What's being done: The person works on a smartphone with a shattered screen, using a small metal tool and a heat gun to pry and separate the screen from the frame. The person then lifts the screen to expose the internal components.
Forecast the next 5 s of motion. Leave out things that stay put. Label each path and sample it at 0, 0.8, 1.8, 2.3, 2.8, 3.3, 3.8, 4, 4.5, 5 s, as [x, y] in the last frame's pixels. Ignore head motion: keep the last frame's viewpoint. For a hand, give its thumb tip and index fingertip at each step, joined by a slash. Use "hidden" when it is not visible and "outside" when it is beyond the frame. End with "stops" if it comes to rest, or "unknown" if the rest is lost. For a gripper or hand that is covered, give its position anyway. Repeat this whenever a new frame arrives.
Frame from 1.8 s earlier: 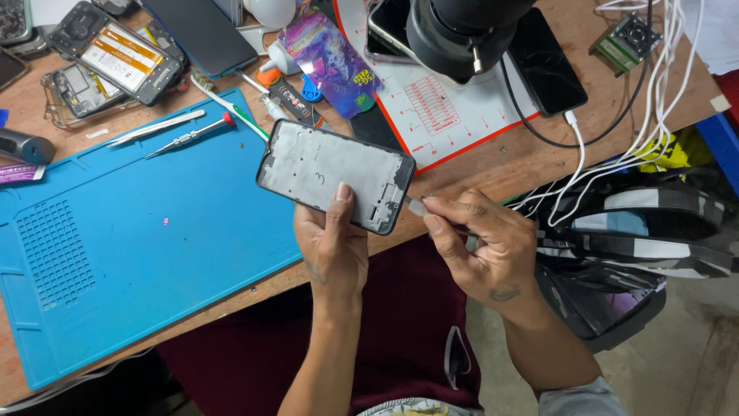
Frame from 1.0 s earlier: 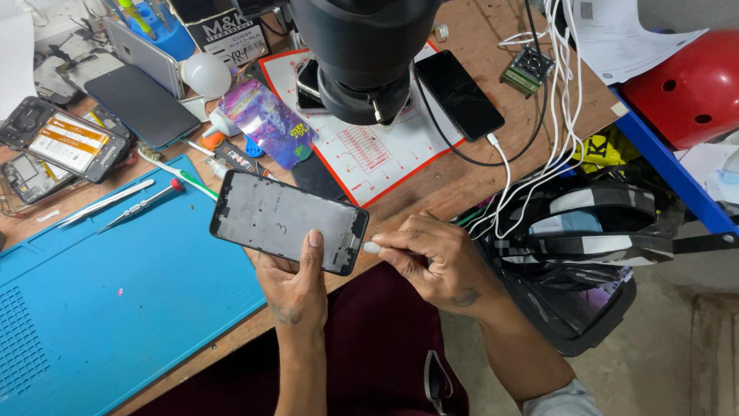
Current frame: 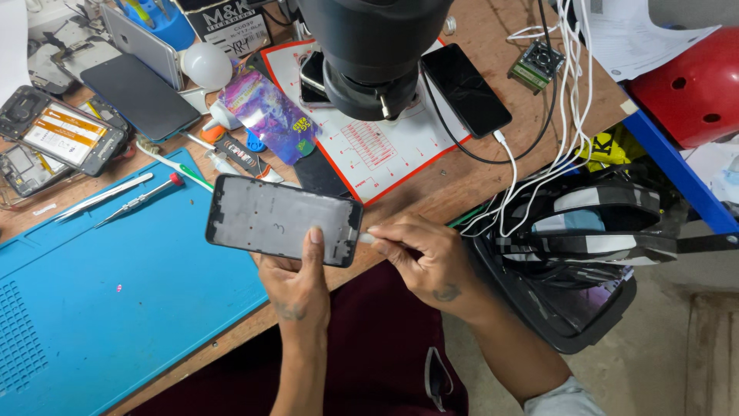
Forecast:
phone frame with gray metal plate: [284, 221] [306, 221] [326, 205] [303, 258] [313, 263] [315, 261] [324, 242] stops
white charging cable: [368, 238] [445, 254] [445, 254] [445, 254] [445, 254] [382, 242] [383, 223] [391, 227] [401, 228] [401, 228]
left hand: [314, 230]/[293, 218] [324, 240]/[333, 260] [318, 323]/[302, 293] [329, 340]/[307, 305] [311, 299]/[285, 242] [313, 302]/[278, 239] [323, 278]/[283, 224] [328, 274]/[287, 219] [264, 269]/[221, 225] [92, 263]/[85, 248]
right hand: [375, 244]/[373, 231] [327, 277]/[326, 183] [337, 256]/[350, 167] [336, 292]/[300, 214] [338, 300]/[308, 227] [381, 264]/[376, 231] [379, 246]/[380, 214] [379, 247]/[381, 216] [311, 312]/[305, 284] [221, 369]/[198, 354]

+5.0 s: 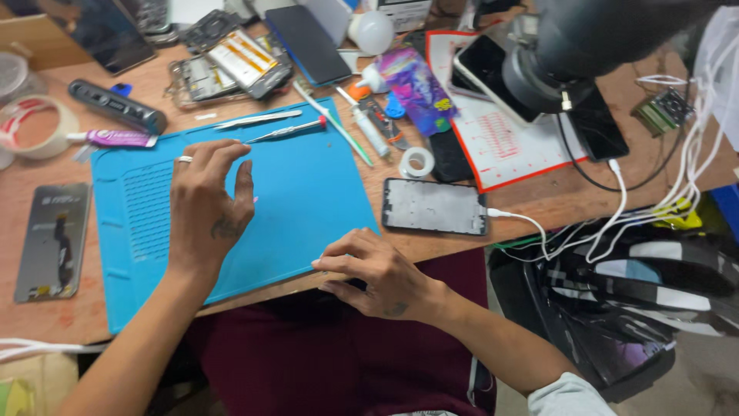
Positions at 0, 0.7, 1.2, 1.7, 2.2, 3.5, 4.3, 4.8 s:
gray display panel with flex cable: [53, 243] [53, 243] [53, 243] [53, 243] [53, 243] [74, 236] [142, 388] outside
left hand: [245, 166]/[244, 152] [224, 233]/[221, 214] [111, 192]/[117, 177] [118, 199]/[137, 189] [127, 215]/[139, 192] [108, 250]/[36, 258] [174, 398]/[155, 400] outside
right hand: [326, 290]/[316, 268] [278, 262]/[274, 251] [250, 249]/[279, 185] [207, 252]/[226, 182] [175, 275]/[188, 203] [248, 281]/[249, 272] [239, 297]/[237, 285] [239, 287]/[236, 280]

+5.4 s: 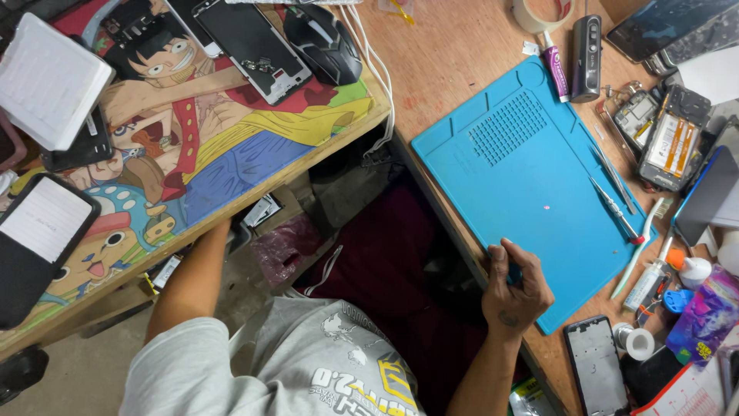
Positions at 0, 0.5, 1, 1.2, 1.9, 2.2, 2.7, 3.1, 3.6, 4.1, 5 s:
left hand: [246, 167]/[234, 165] [251, 159]/[244, 161] [271, 196]/[267, 199] [334, 224]/[325, 227] [531, 179]/[535, 171] [503, 125]/[511, 115] [505, 129]/[507, 118] [511, 115]/[513, 110] [523, 124]/[523, 119] [520, 131]/[518, 123] [516, 120]/[516, 112]
right hand: [500, 244]/[505, 241] [496, 246]/[501, 244] [496, 246]/[500, 242] [495, 243]/[502, 239] [500, 238]/[507, 233] [492, 233]/[501, 228] [505, 162]/[521, 143] [513, 133]/[528, 116] [499, 143]/[509, 130] [514, 146]/[525, 135] [714, 37]/[737, 48]

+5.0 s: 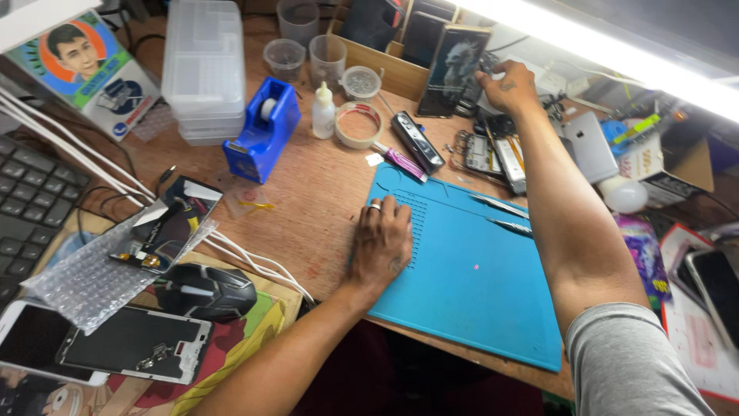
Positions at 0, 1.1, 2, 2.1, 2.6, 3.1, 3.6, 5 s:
smartphone with shattered screen: [478, 83] [479, 92] [535, 124] [526, 166] [449, 260] [423, 237] [424, 236] [421, 248]
left hand: [407, 223]/[402, 219] [405, 223]/[404, 218] [414, 223]/[412, 216] [426, 231]/[425, 200] [439, 288]/[450, 217] [442, 269]/[413, 217] [445, 259]/[412, 222] [442, 288]/[415, 226]
right hand: [480, 77]/[496, 73] [480, 78]/[491, 82] [533, 122]/[543, 119] [527, 164]/[531, 150] [444, 264]/[435, 226] [532, 186]/[541, 174] [673, 141]/[689, 114] [530, 202]/[546, 189]

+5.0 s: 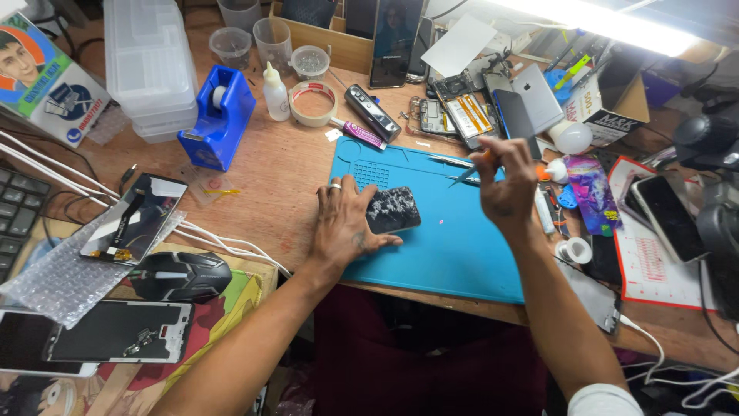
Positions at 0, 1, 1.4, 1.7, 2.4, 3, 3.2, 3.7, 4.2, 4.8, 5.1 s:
smartphone with shattered screen: [379, 213] [374, 225] [380, 220] [380, 229] [376, 235] [370, 238] [370, 238] [369, 236] stops
precision screwdriver with orange cap: [471, 171] [464, 196] [455, 199] [454, 214] [451, 223] [450, 225] [441, 228] stops
left hand: [403, 247]/[372, 193] [400, 250]/[385, 201] [412, 235]/[385, 203] [389, 190]/[378, 208] [391, 201]/[380, 218] [389, 204]/[374, 223] [388, 202]/[373, 222] stops
right hand: [472, 153]/[484, 139] [455, 201]/[464, 195] [452, 206]/[450, 197] [449, 219]/[446, 211] [445, 222]/[445, 222] [438, 236]/[431, 225] [437, 225]/[433, 230] [435, 229]/[432, 223] [434, 233]/[431, 219] [432, 220]/[431, 228] [429, 237]/[427, 223]

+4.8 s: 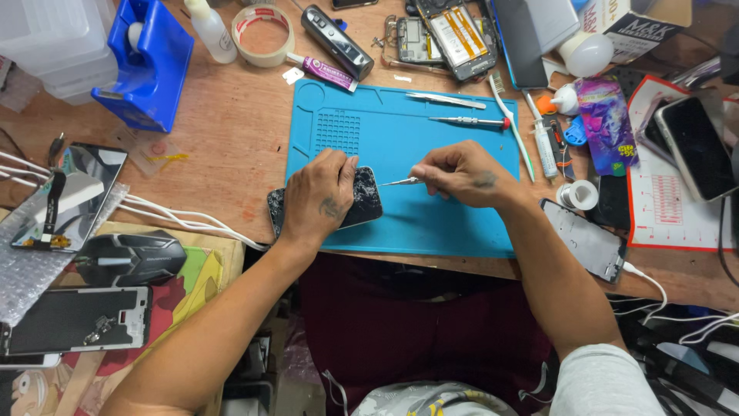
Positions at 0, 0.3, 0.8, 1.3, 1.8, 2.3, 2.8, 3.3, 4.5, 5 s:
precision screwdriver with orange cap: [420, 179] [423, 179] [422, 179] [425, 180] [424, 181] [430, 159] [402, 175] [400, 174] [334, 92] [312, 82]
right hand: [416, 175]/[416, 183] [411, 195]/[410, 178] [418, 175]/[416, 182] [412, 196]/[407, 180] [417, 183]/[407, 172] [428, 166]/[417, 155] [377, 190]/[381, 184] [378, 187]/[382, 185] [331, 107]/[343, 105] [308, 91]/[318, 88]

